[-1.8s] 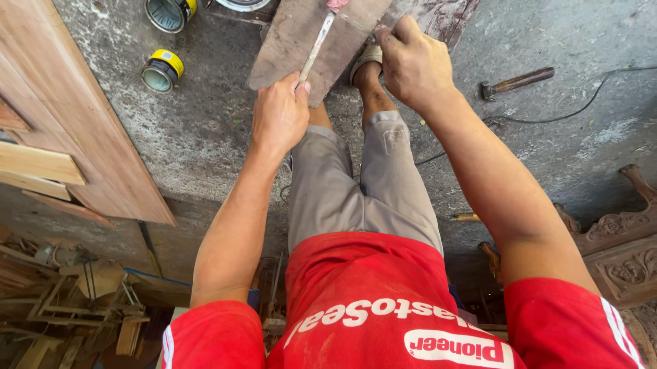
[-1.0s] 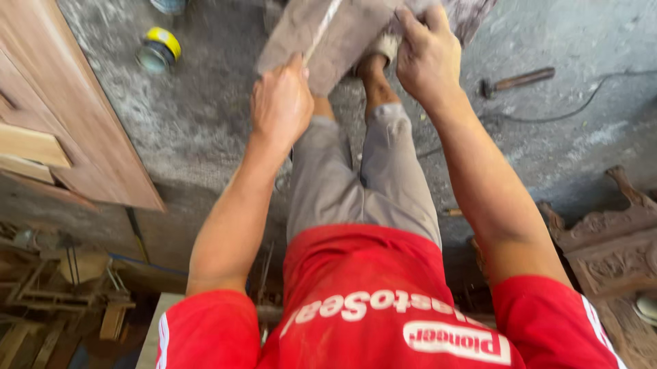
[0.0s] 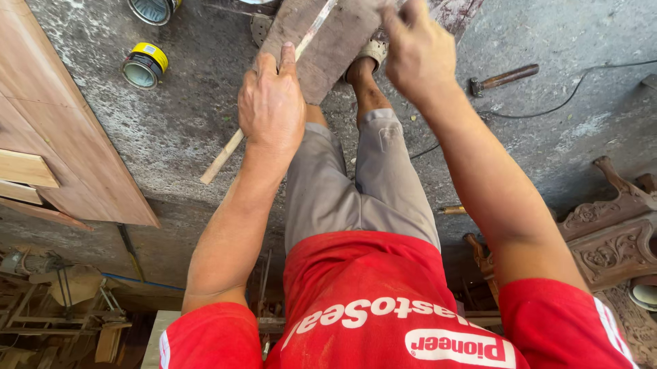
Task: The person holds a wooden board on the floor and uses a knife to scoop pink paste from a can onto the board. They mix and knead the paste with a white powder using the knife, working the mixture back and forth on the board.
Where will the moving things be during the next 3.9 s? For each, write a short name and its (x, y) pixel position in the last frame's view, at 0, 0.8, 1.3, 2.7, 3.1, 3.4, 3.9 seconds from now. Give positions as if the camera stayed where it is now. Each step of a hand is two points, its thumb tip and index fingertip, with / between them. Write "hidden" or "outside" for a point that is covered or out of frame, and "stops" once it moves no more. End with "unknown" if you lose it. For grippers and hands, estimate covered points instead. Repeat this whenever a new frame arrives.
long wooden stirring stick: (301, 49) (296, 56) (294, 61) (293, 60) (294, 58) (286, 62) (279, 66)
metal mixing knife: (385, 5) (386, 7) (381, 11) (374, 14) (384, 13) (386, 13) (355, 27)
left hand: (284, 80)/(282, 44) (291, 72)/(281, 58) (292, 75)/(282, 61) (286, 74)/(284, 70) (287, 70)/(284, 59) (287, 77)/(278, 62) (283, 78)/(274, 63)
right hand: (402, 37)/(387, 11) (400, 33)/(395, 13) (404, 32)/(392, 3) (400, 47)/(378, 27) (403, 39)/(381, 25) (395, 40)/(371, 25) (389, 41)/(368, 21)

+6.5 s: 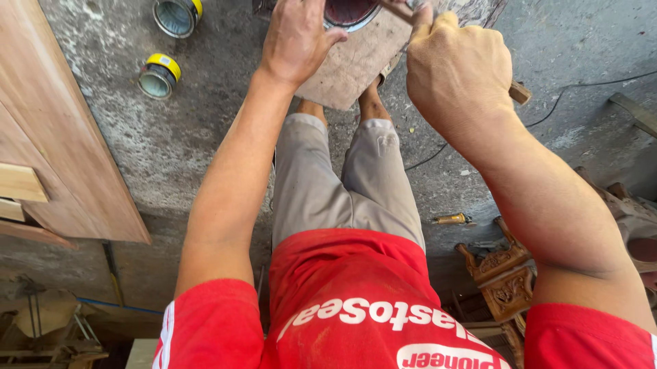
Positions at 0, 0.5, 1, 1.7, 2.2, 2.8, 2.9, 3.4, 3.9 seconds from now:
long wooden stirring stick: (400, 11) (399, 29) (413, 55) (360, 69) (360, 93) (354, 90) (343, 95) (349, 86) (358, 82)
metal mixing knife: hidden hidden (430, 26) (430, 26) (420, 22) (413, 29) (420, 32) (411, 42) (407, 26)
lump of pink paste: hidden hidden hidden (376, 4) (369, 12) (368, 22) (361, 22) (372, 12) (377, 15)
right hand: (440, 37)/(442, 1) (426, 48)/(420, 35) (423, 86)/(427, 68) (385, 94)/(369, 105) (415, 51)/(422, 25) (411, 55)/(406, 38) (407, 57)/(404, 41) (406, 64)/(402, 46) (413, 57)/(408, 41)

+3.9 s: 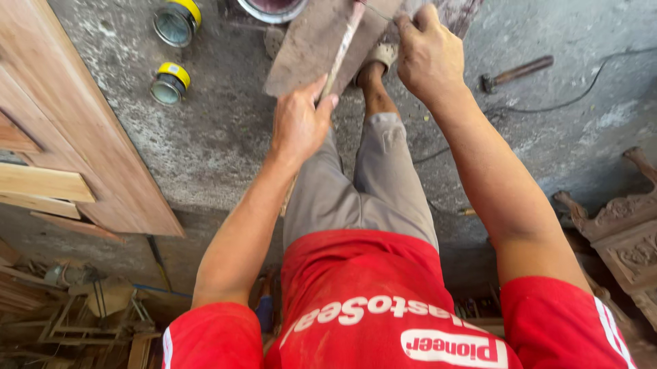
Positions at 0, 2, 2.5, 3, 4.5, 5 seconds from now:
long wooden stirring stick: (328, 84) hidden (225, 8) stops
metal mixing knife: (383, 14) (387, 36) outside hidden outside outside
lump of pink paste: (358, 4) outside outside hidden outside outside
right hand: (406, 46)/(398, 28) (409, 37)/(399, 19) (430, 11)/outside outside outside (450, 4)/outside

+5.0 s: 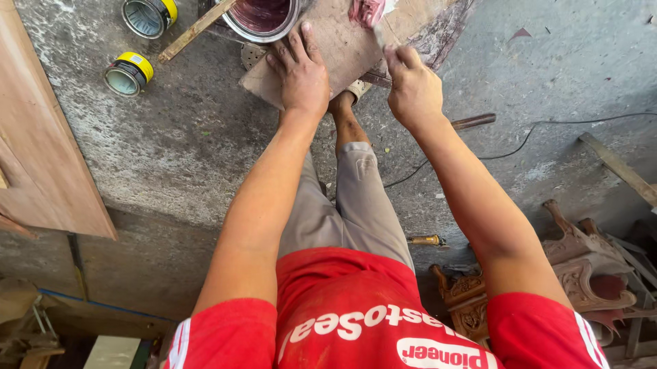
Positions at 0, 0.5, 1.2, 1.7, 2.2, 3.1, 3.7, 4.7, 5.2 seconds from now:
metal mixing knife: (381, 37) (395, 38) (378, 49) hidden hidden (403, 30) (382, 37) (389, 17) outside
lump of pink paste: (366, 11) (362, 23) (366, 9) (366, 18) (366, 26) (369, 24) (360, 6) outside outside
left hand: (318, 63)/(299, 16) (319, 65)/(298, 13) (317, 67)/(298, 16) (323, 75)/(300, 19) (325, 78)/(301, 18) (327, 79)/(304, 20) (313, 92)/(279, 21) (324, 84)/(286, 3) (322, 84)/(285, 3)
right hand: (410, 58)/(393, 39) (408, 50)/(399, 39) (409, 58)/(396, 40) (408, 56)/(402, 53) (415, 45)/(405, 38) (410, 59)/(399, 43) (374, 63)/(374, 35) (378, 52)/(378, 51) (376, 53)/(379, 50)

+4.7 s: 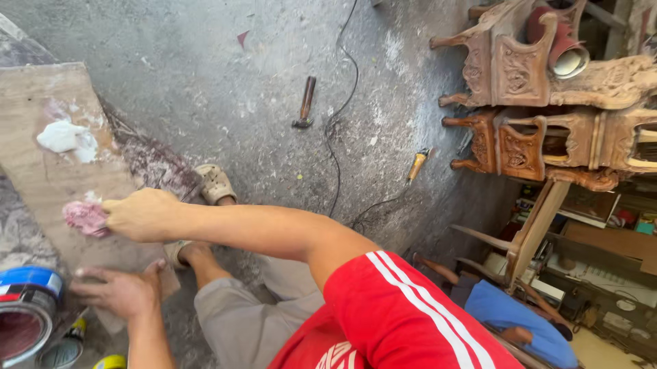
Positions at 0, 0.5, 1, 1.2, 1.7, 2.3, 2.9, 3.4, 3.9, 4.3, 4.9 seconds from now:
metal mixing knife: (104, 211) (94, 200) (124, 218) (94, 204) (117, 218) (117, 213) (120, 230) (79, 216) (113, 232) (81, 218) (108, 218)
lump of pink paste: (86, 216) (82, 215) (82, 213) (78, 214) (77, 214) (77, 213) (73, 223) (58, 226) (66, 224) stops
left hand: (161, 256)/(70, 272) (162, 256)/(72, 270) (138, 259)/(72, 274) (159, 258)/(70, 269) (158, 256)/(71, 267) (155, 257)/(73, 270) (151, 258)/(66, 273) (152, 262)/(61, 275) (116, 262)/(65, 270) (146, 264)/(62, 277) (149, 260)/(69, 274)
right hand: (129, 227)/(132, 223) (132, 226)/(134, 220) (144, 226)/(146, 218) (141, 225)/(139, 218) (141, 217)/(139, 213) (150, 206)/(121, 208) (146, 230)/(129, 227) (120, 234)/(105, 227) (143, 227)/(133, 220) (132, 211)/(106, 215) (135, 213)/(118, 215)

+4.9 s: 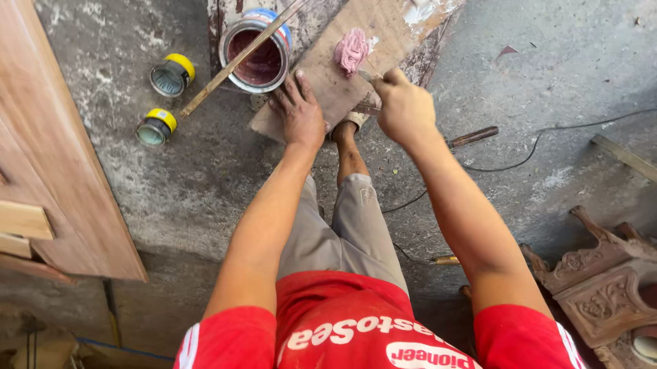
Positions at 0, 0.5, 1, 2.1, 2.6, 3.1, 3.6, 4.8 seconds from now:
metal mixing knife: (368, 77) (363, 65) (370, 74) (359, 78) (351, 80) (373, 67) (392, 57) (381, 80)
left hand: (327, 120)/(294, 72) (325, 119)/(294, 73) (325, 117)/(295, 71) (319, 110)/(292, 64) (316, 103)/(293, 60) (330, 123)/(296, 71) (330, 103)/(286, 72) (326, 124)/(292, 70)
right hand: (383, 94)/(372, 82) (383, 102)/(375, 82) (389, 94)/(372, 80) (371, 107)/(364, 81) (371, 100)/(359, 86) (392, 96)/(378, 85) (399, 90)/(400, 53) (390, 96)/(391, 60)

